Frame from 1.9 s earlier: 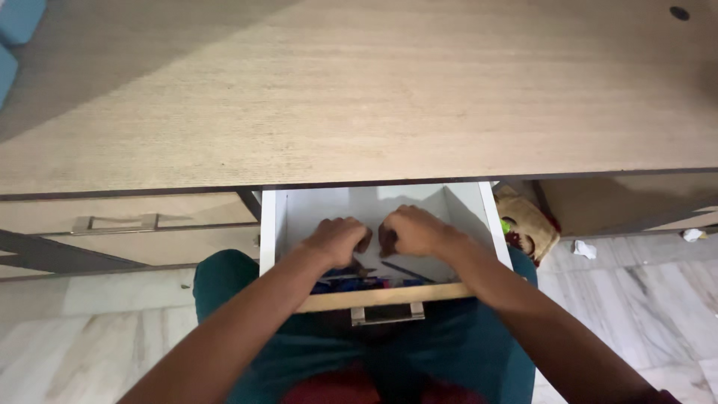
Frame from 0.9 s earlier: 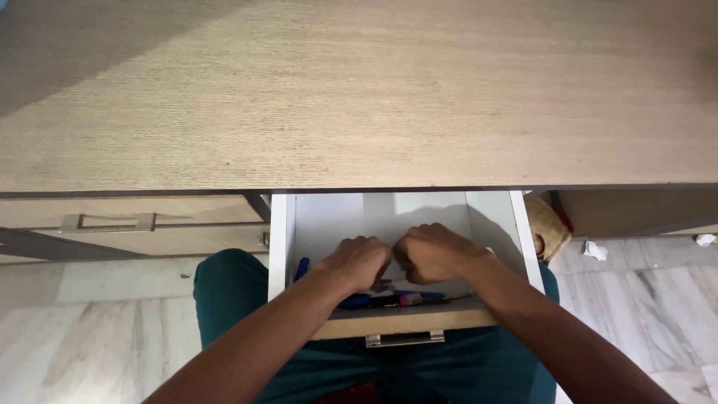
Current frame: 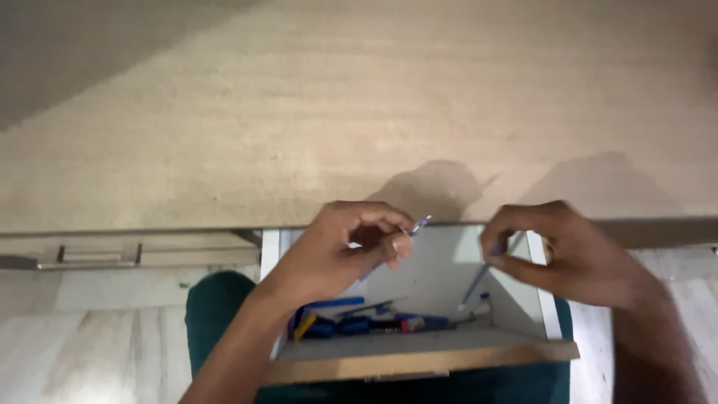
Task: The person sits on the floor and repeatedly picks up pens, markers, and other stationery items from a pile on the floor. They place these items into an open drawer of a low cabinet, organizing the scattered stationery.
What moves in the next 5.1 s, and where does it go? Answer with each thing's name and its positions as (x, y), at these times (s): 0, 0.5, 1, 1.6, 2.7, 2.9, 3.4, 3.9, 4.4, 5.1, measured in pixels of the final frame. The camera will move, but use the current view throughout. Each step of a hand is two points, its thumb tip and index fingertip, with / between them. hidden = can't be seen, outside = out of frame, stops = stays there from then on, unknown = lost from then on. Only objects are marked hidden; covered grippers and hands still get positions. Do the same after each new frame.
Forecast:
clear pen refill with blue tip: (404, 238) outside outside outside stops
translucent blue pen refill: (480, 277) outside hidden hidden hidden hidden hidden hidden hidden hidden
left hand: (401, 247)/(412, 234) outside outside outside (375, 265)/(366, 264) (366, 279)/(364, 263) (347, 292)/(361, 283) (349, 301)/(367, 284) (357, 297)/(372, 280) (397, 257)/(375, 258)
right hand: (492, 265)/(485, 255) outside outside outside (415, 268)/(410, 259) (410, 282)/(401, 273) (400, 306)/(384, 305) (410, 331)/(397, 325) (408, 318)/(391, 305) (431, 305)/(409, 305)

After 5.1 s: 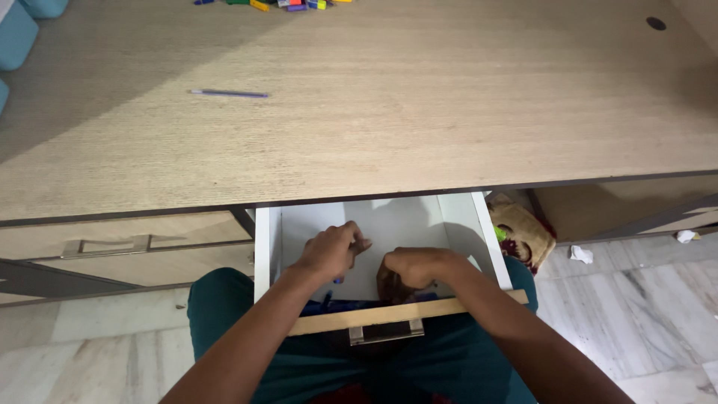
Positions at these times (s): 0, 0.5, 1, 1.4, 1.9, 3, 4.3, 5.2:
purple-blue pen refill: (230, 93) (230, 93) (230, 93) (230, 93) (230, 93) outside outside hidden
bright blue pen cap: hidden hidden (362, 236) (348, 146) (229, 65) outside outside outside
pink and white eraser: hidden hidden (399, 267) (403, 177) (354, 87) outside outside outside
left hand: (372, 242)/(356, 248) (370, 230)/(359, 243) (382, 235)/(368, 254) (337, 149)/(347, 160) (222, 78)/(222, 70) (204, 2)/(202, 6) outside (346, 136)/(349, 132)
right hand: (406, 284)/(389, 288) (406, 299)/(393, 292) (404, 280)/(392, 271) (401, 179)/(392, 172) (356, 106)/(344, 84) outside outside (362, 133)/(356, 127)

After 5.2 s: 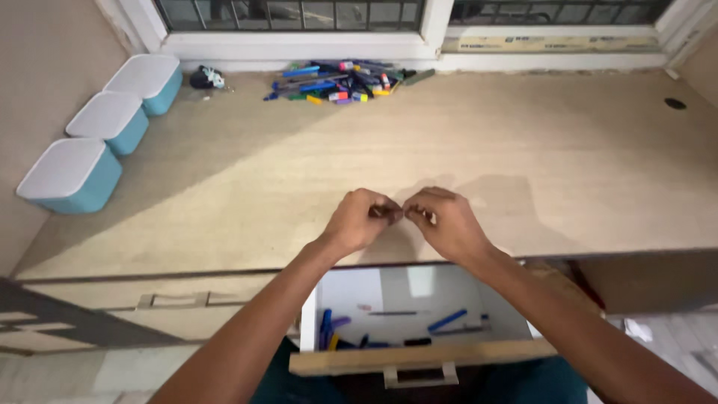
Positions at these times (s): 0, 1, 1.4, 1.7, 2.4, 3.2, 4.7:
thin dark blue pen refill: (395, 313) (395, 313) (395, 313) (395, 313) (402, 298) (399, 312) (430, 157)
left hand: (396, 214)/(398, 210) (386, 338)/(383, 317) (387, 319)/(382, 312) (368, 298)/(365, 294) (363, 305)/(364, 305) (371, 355)/(379, 351) (320, 134)/(320, 138)
right hand: (410, 212)/(405, 207) (419, 321)/(415, 311) (430, 322)/(426, 316) (433, 321)/(434, 322) (435, 302)/(438, 308) (425, 312)/(420, 309) (455, 179)/(451, 172)

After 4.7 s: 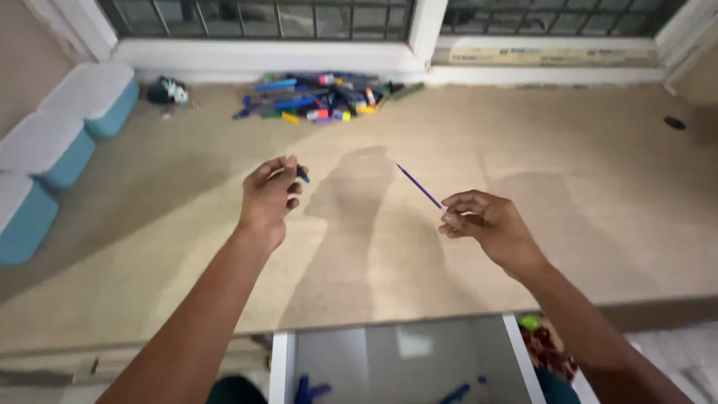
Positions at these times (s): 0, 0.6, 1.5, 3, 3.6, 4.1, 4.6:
thin dark blue pen refill: (422, 189) (397, 93) hidden hidden hidden hidden hidden
small blue pen cap: (302, 174) (256, 105) hidden hidden hidden hidden hidden
left hand: (294, 161)/(295, 165) (252, 99)/(250, 104) (260, 86)/(263, 90) (388, 350)/(395, 343) outside/(334, 368) (361, 400)/(363, 385) (383, 392)/(391, 386)
right hand: (451, 216)/(445, 206) (418, 109)/(417, 105) (404, 98)/(384, 87) (412, 363)/(406, 352) (433, 356)/(419, 350) (431, 365)/(414, 362) (418, 403)/(406, 391)

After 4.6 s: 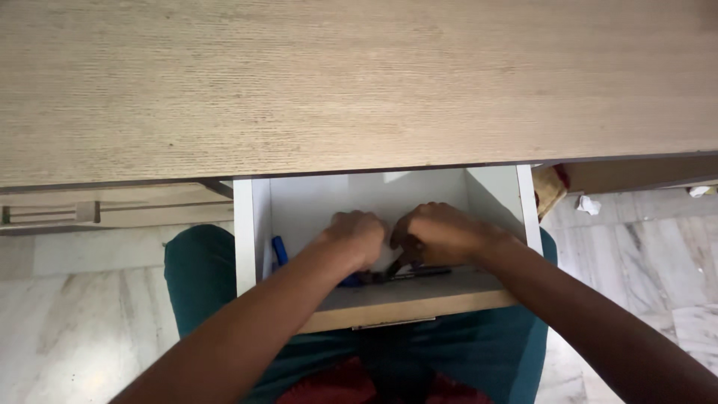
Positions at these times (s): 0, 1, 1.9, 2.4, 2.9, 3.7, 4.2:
bunch of dark and purple pen caps: hidden hidden (360, 212) (285, 68) outside outside hidden
dark blue pen cap: hidden hidden (395, 230) (416, 146) outside hidden hidden
left hand: (367, 246)/(376, 241) (366, 268)/(382, 258) (367, 232)/(363, 217) (291, 87)/(305, 84) outside outside outside
right hand: (407, 258)/(394, 246) (399, 286)/(385, 283) (405, 235)/(398, 232) (430, 138)/(415, 124) outside outside outside

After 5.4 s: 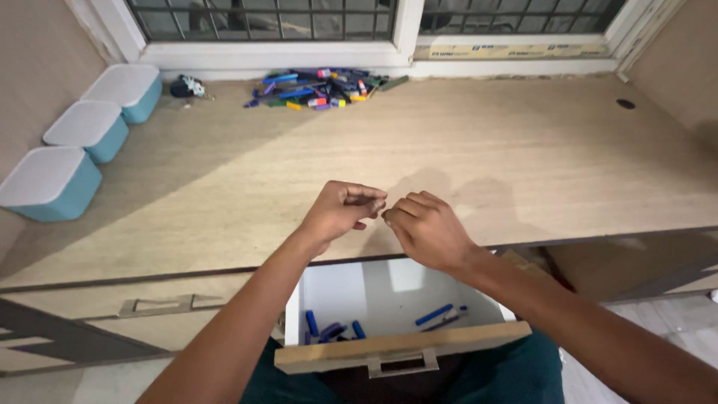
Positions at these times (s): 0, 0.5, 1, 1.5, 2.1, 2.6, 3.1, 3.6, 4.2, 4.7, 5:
black and purple pen caps: hidden hidden hidden hidden (384, 328) (388, 318) (387, 309) (395, 294) (389, 228) (371, 196) (360, 175)
left hand: (376, 202)/(383, 198) (359, 311)/(383, 277) (353, 294)/(340, 287) (360, 358)/(349, 347) (371, 334)/(375, 321) (383, 329)/(379, 321) (373, 320)/(375, 314) (393, 292)/(393, 303) (378, 225)/(385, 238) (364, 202)/(374, 194) (354, 171)/(359, 174)
right hand: (394, 224)/(390, 221) (408, 297)/(392, 290) (423, 292)/(407, 291) (412, 319)/(397, 320) (396, 340)/(393, 330) (414, 326)/(406, 327) (404, 311)/(398, 308) (411, 296)/(402, 289) (404, 225)/(392, 217) (382, 194)/(377, 189) (368, 172)/(364, 166)

